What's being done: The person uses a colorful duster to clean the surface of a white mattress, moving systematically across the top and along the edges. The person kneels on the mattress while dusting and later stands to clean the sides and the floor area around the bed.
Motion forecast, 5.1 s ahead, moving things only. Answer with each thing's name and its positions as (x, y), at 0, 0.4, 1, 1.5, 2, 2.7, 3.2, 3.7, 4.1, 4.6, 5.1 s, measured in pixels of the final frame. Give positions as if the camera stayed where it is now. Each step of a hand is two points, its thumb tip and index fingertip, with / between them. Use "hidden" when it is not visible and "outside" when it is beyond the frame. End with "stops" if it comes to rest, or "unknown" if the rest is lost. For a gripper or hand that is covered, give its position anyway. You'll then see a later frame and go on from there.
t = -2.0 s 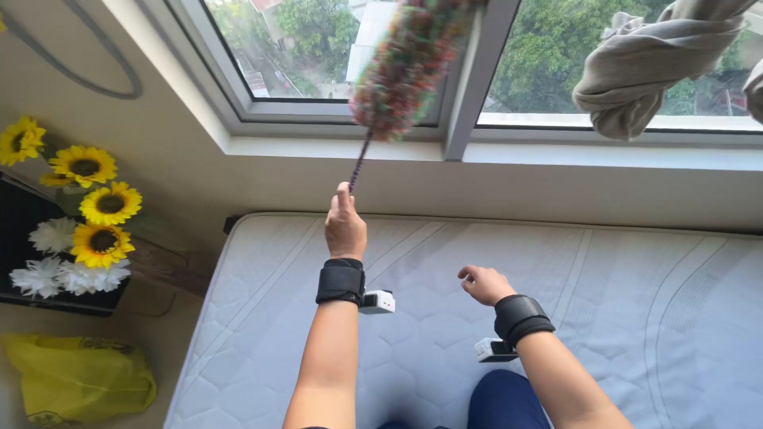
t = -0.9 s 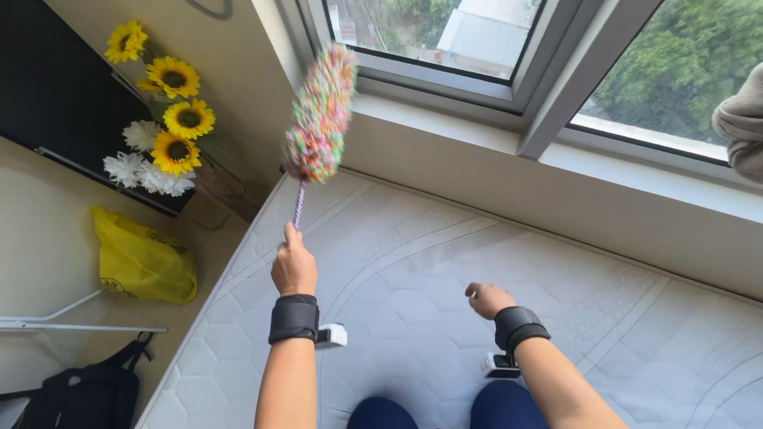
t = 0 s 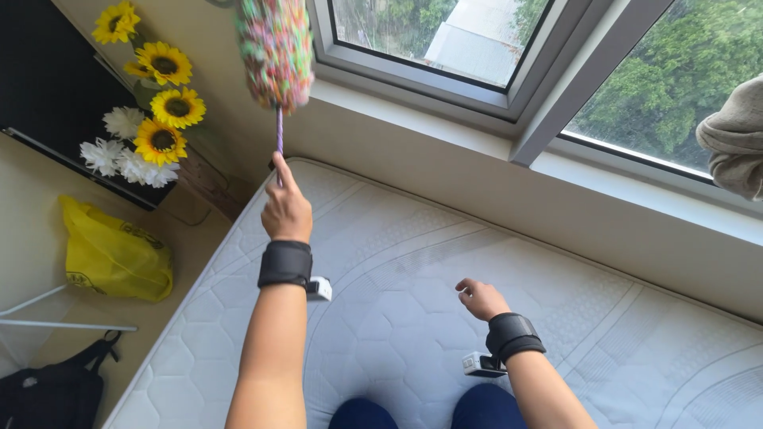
multicolored fluffy duster: (277, 54) (310, 125) (472, 183) (279, 136) (319, 212) (308, 222) (247, 248) (391, 231) (384, 244) (387, 252) (387, 254)
left hand: (287, 187)/(271, 153) (312, 232)/(297, 201) (394, 280)/(407, 247) (261, 244)/(254, 226) (271, 312)/(269, 296) (282, 301)/(278, 300) (220, 364)/(214, 354) (377, 320)/(372, 322) (384, 330)/(378, 331) (400, 330)/(394, 331) (398, 334)/(391, 334)
right hand: (462, 296)/(459, 289) (475, 306)/(471, 299) (478, 327)/(474, 320) (468, 315)/(465, 308) (471, 319)/(467, 312) (490, 338)/(489, 329) (483, 329)/(483, 325) (519, 314)/(519, 308) (496, 293)/(497, 287) (497, 293)/(498, 292) (473, 310)/(476, 308)

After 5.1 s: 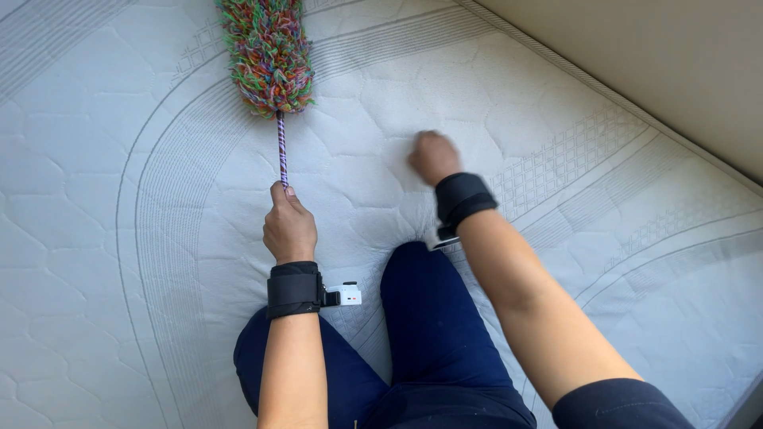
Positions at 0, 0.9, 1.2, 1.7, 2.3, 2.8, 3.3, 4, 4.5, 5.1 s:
multicolored fluffy duster: (269, 50) (272, 61) (272, 63) (275, 73) (273, 98) (274, 93) (278, 75) (296, 67) (295, 60) (293, 62)
left hand: (291, 190)/(284, 188) (287, 194)/(281, 191) (289, 195)/(284, 192) (286, 193)/(279, 188) (274, 195)/(268, 188) (277, 196)/(270, 188) (287, 195)/(277, 186) (309, 190)/(298, 182) (307, 187)/(296, 180) (302, 192)/(290, 183)
right hand: (417, 152)/(422, 150) (450, 142)/(453, 138) (439, 139)/(442, 139) (334, 164)/(346, 162) (386, 224)/(395, 225) (380, 201)/(375, 195) (507, 56)/(511, 44) (509, 106)/(515, 103) (388, 130)/(394, 132) (433, 112)/(433, 110)

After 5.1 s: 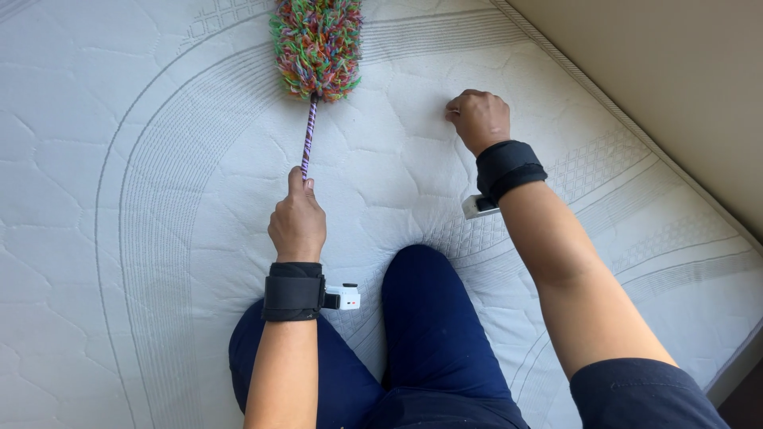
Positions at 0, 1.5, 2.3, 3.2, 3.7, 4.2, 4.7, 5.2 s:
multicolored fluffy duster: (317, 42) (322, 37) (326, 36) (327, 35) (311, 26) (297, 149) (298, 156) outside
left hand: (311, 184)/(297, 172) (323, 185)/(309, 175) (322, 188)/(307, 175) (327, 185)/(311, 173) (281, 189)/(269, 176) (137, 246)/(140, 244) (149, 256)/(157, 241) outside
right hand: (451, 113)/(451, 112) (495, 68)/(499, 72) (501, 83)/(505, 76) (502, 77)/(502, 68) (411, 175)/(417, 169) (448, 168)/(440, 118) (360, 222)/(366, 182) (349, 249)/(357, 230)

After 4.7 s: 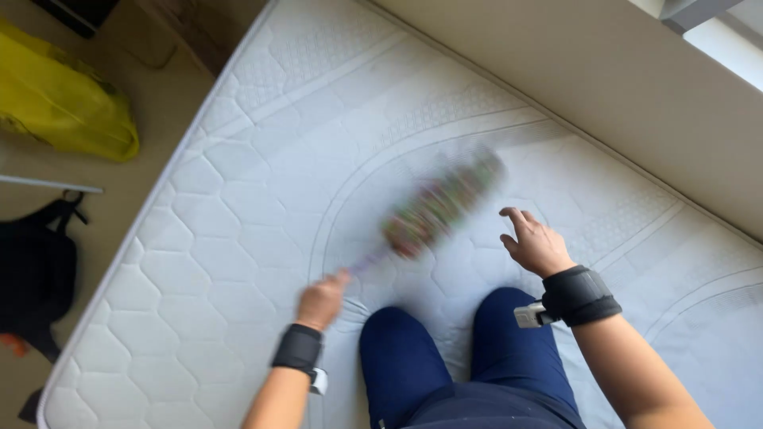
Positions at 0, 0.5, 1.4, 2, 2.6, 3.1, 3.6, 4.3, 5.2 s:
multicolored fluffy duster: (438, 207) (56, 177) (480, 130) (500, 125) (497, 124) (499, 124) (498, 123) (496, 124) (490, 123)
left hand: (338, 281)/(341, 271) (143, 255)/(128, 251) (408, 222)/(413, 202) (474, 232)/(471, 211) (484, 234)/(479, 216) (483, 231)/(479, 213) (481, 230)/(476, 213) stops
right hand: (503, 238)/(502, 214) (488, 262)/(489, 250) (543, 217)/(559, 194) (586, 179)/(585, 177) (573, 150)/(571, 150) (555, 215)/(555, 215) (590, 182)/(594, 160) (591, 157)/(595, 159) (630, 174)/(632, 171)

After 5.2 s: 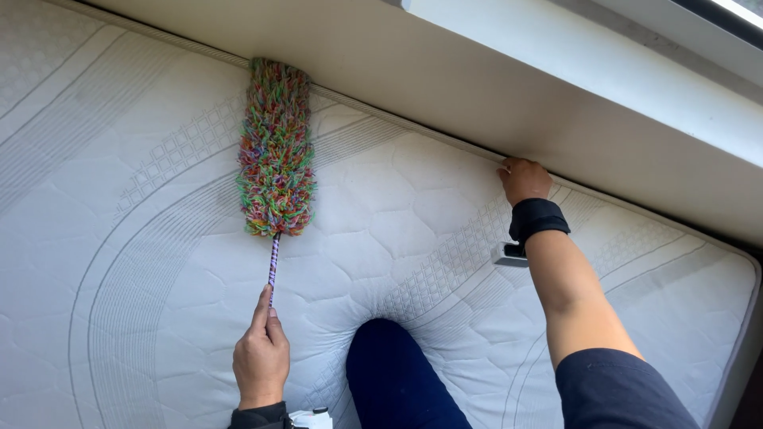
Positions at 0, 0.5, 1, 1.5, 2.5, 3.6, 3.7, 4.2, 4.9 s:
multicolored fluffy duster: (277, 156) (278, 155) (279, 154) (276, 155) (215, 162) (196, 194) (196, 194) (197, 189) (188, 191)
left hand: (273, 313)/(266, 287) (275, 312)/(268, 287) (273, 312)/(267, 287) (273, 311)/(267, 287) (138, 308)/(140, 276) (97, 335)/(110, 306) (92, 333)/(105, 303) (83, 327)/(97, 299) (73, 327)/(90, 301)
right hand: (501, 170)/(505, 165) (481, 176)/(485, 177) (458, 195)/(452, 183) (464, 165)/(465, 166) (405, 236)/(412, 227) (373, 172)/(381, 172) (373, 174)/(381, 173) (312, 245)/(324, 244) (343, 178)/(346, 178)

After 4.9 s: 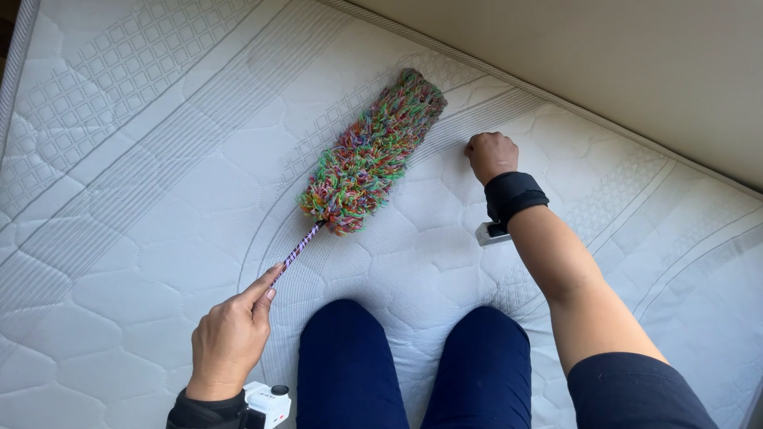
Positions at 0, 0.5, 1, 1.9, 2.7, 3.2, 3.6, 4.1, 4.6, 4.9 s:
multicolored fluffy duster: (370, 157) (374, 156) (369, 167) (410, 107) (601, 290) outside (358, 144) outside outside outside
left hand: (274, 294)/(279, 269) (276, 290)/(281, 267) (272, 304)/(276, 277) (291, 196)/(290, 180) (463, 292)/(462, 285) (31, 272)/(24, 274) (223, 271)/(234, 239) (28, 308)/(13, 303) (28, 286)/outside (71, 351)/(46, 346)
right hand: (470, 150)/(470, 150) (441, 245)/(446, 235) (452, 215)/(448, 198) (516, 331)/(516, 325) (545, 321)/(555, 311) (480, 296)/(483, 281) (428, 273)/(434, 259) (411, 267)/(414, 241) (410, 273)/(411, 250) (366, 209)/(364, 195)

